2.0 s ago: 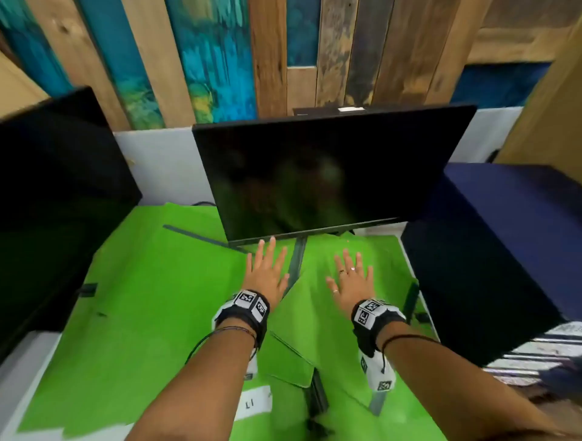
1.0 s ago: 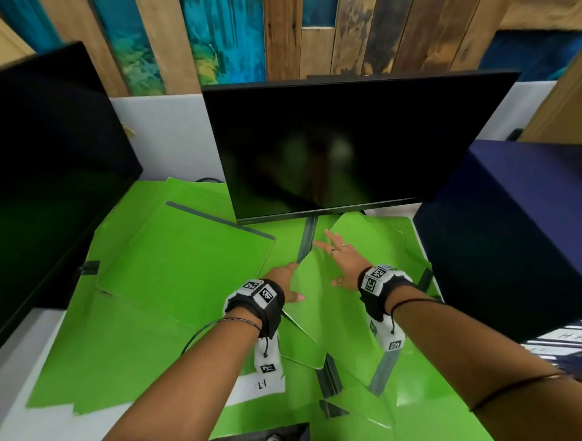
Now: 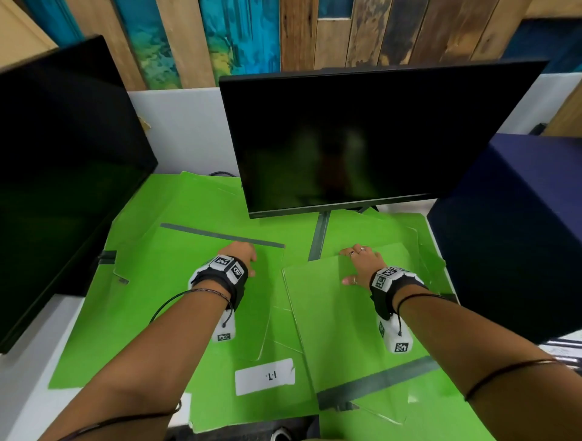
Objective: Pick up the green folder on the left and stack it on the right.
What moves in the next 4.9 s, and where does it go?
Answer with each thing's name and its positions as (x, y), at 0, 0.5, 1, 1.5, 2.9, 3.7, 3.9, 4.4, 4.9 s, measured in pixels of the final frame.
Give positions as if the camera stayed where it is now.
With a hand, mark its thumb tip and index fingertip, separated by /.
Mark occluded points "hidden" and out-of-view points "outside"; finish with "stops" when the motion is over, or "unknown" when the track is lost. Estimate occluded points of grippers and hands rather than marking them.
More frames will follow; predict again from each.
plain green folder with grey spine: (205, 291) (210, 302) (219, 315) (244, 308) (353, 294) (391, 293) (408, 298) stops
plain light green folder with grey spine: (355, 318) (355, 317) (362, 306) (361, 282) hidden hidden hidden hidden hidden
left hand: (252, 273)/(253, 254) (258, 290)/(261, 236) (232, 247)/(217, 242) (227, 243)/(210, 246) (298, 247)/(289, 248) (332, 254)/(324, 249) (320, 261)/(318, 241) (308, 268)/(311, 252) (317, 269)/(311, 270)
right hand: (342, 282)/(340, 250) (342, 278)/(346, 247) (367, 265)/(397, 245) (387, 276)/(410, 251) (370, 260)/(405, 262) (380, 254)/(427, 251) (342, 256)/(362, 231) (341, 272)/(343, 244) (343, 268)/(344, 242)

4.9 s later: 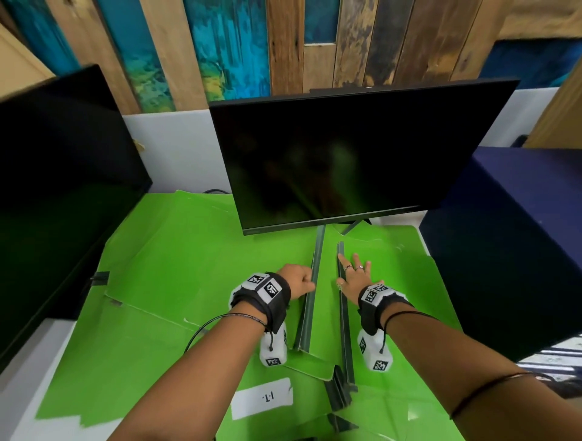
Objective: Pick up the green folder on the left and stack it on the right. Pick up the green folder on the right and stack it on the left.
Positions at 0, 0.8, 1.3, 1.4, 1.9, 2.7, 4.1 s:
plain green folder with grey spine: (250, 282) (312, 405) (384, 295) (395, 322) (410, 323) (390, 297) (390, 297)
green folder with small white patch: hidden hidden (300, 396) (300, 396) (300, 396) (278, 313) (236, 329)
left hand: (311, 284)/(306, 286) (339, 213)/(331, 224) (320, 255)/(320, 257) (323, 287)/(322, 288) (319, 296)/(317, 282) (229, 287)/(211, 290) (247, 249)/(211, 246)
right hand: (338, 282)/(338, 256) (353, 252)/(349, 260) (400, 254)/(420, 261) (404, 272)/(426, 278) (369, 289)/(391, 263) (286, 297)/(300, 269) (231, 219)/(227, 220)

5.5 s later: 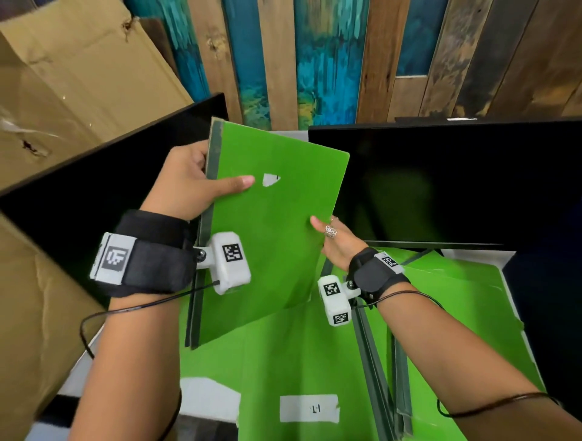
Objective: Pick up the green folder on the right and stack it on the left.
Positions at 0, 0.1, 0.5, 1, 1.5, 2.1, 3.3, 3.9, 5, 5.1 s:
green folder with small white patch: (266, 227) (262, 232) (272, 251) (397, 322) (462, 355) (472, 354) stops
green folder with white I.T. label: (307, 373) (307, 373) (307, 373) (307, 373) (307, 373) (333, 353) (332, 280) (371, 272) (415, 338) (438, 343)
left hand: (251, 179)/(249, 157) (241, 182)/(236, 162) (225, 206)/(220, 197) (347, 299)/(342, 273) (377, 324)/(375, 293) (355, 292)/(338, 269) (307, 211)/(289, 206) (336, 219)/(332, 224) (338, 302)/(331, 309) (359, 321)/(352, 324)
right hand: (305, 218)/(325, 214) (305, 218)/(316, 213) (310, 232)/(317, 222) (422, 282)/(449, 276) (408, 311)/(428, 287) (388, 328)/(385, 299) (376, 280)/(387, 278) (388, 253)/(392, 260) (450, 301)/(446, 275) (463, 294)/(455, 268)

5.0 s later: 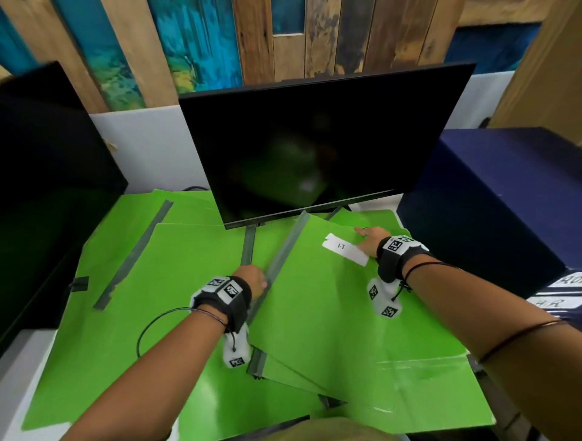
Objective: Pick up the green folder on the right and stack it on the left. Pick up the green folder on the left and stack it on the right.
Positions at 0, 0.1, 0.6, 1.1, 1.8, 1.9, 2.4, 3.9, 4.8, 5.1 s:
green folder with white I.T. label: (323, 305) (343, 303) (380, 286) (375, 279) (375, 279) (375, 279) (375, 279) hidden hidden hidden
plain green folder with grey spine: (291, 377) (291, 377) (300, 316) (297, 315) (234, 311) (242, 303) (303, 287) (376, 285) stops
plain green folder with grey spine: (266, 247) (266, 247) (266, 247) (266, 247) hidden hidden hidden (275, 293) (298, 226) (325, 254)
left hand: (264, 282)/(259, 290) (287, 294)/(281, 298) (300, 275)/(298, 274) (276, 274)/(265, 277) (175, 275)/(172, 281) (183, 277)/(179, 283) (249, 268)/(245, 274) (237, 297)/(233, 294) (288, 194)/(277, 203) (282, 238)/(270, 237)
right hand: (361, 250)/(354, 227) (370, 241)/(360, 220) (311, 278)/(313, 252) (313, 288)/(313, 268) (301, 243)/(293, 267) (284, 253)/(290, 258) (332, 255)/(354, 234) (277, 275)/(278, 253) (323, 216)/(313, 233) (357, 223)/(369, 229)

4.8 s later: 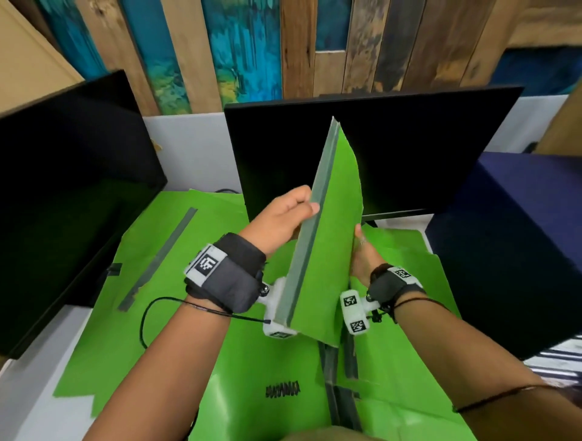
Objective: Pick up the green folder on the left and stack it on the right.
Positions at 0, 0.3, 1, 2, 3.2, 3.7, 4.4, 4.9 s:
plain green folder with grey spine: (326, 236) (348, 267) (388, 305) (413, 332) (413, 332) (413, 332) (413, 332) hidden
green folder with black scribble: (268, 368) (268, 368) (268, 368) (264, 314) (306, 279) (289, 267) (281, 292) (359, 301)
left hand: (318, 204)/(306, 212) (306, 246)/(295, 244) (340, 309)/(333, 308) (317, 269)/(300, 265) (272, 167)/(261, 173) (242, 179)/(247, 168) (212, 251)/(215, 249) (310, 306)/(299, 292)
right hand: (348, 229)/(337, 245) (383, 239)/(395, 247) (363, 281)/(383, 260) (332, 292)/(334, 287) (346, 217)/(326, 249) (365, 225)/(358, 230) (323, 261)/(345, 243) (376, 268)/(388, 247)

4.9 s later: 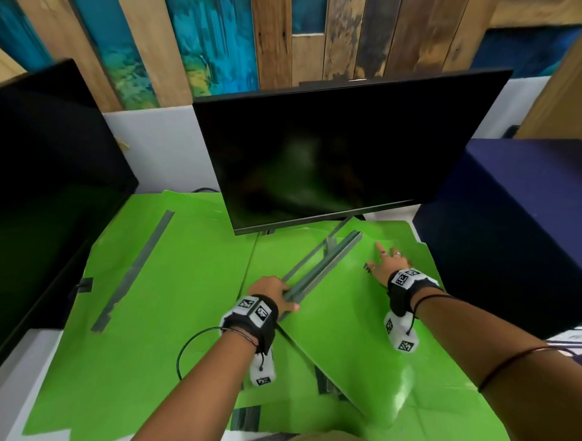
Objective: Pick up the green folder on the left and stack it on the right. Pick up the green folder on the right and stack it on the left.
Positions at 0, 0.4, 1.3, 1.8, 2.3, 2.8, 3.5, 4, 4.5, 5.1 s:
green folder with black scribble: (359, 323) (381, 321) (368, 303) (366, 310) (367, 302) (369, 225) (364, 234) (378, 270) (378, 320) (385, 321)
left hand: (301, 309)/(288, 294) (327, 326)/(308, 337) (342, 271)/(308, 262) (341, 283)/(313, 257) (337, 278)/(319, 248) (318, 219)/(288, 180) (344, 202)/(304, 187) (351, 256)/(307, 234) (347, 292)/(306, 275) (232, 308)/(224, 274)
right hand: (367, 264)/(377, 241) (336, 264)/(354, 246) (393, 275)/(434, 288) (396, 266)/(429, 293) (431, 246)/(448, 279) (455, 165)/(444, 175) (428, 208)/(434, 207) (431, 230)/(451, 237) (398, 276)/(420, 269) (318, 300)/(322, 266)

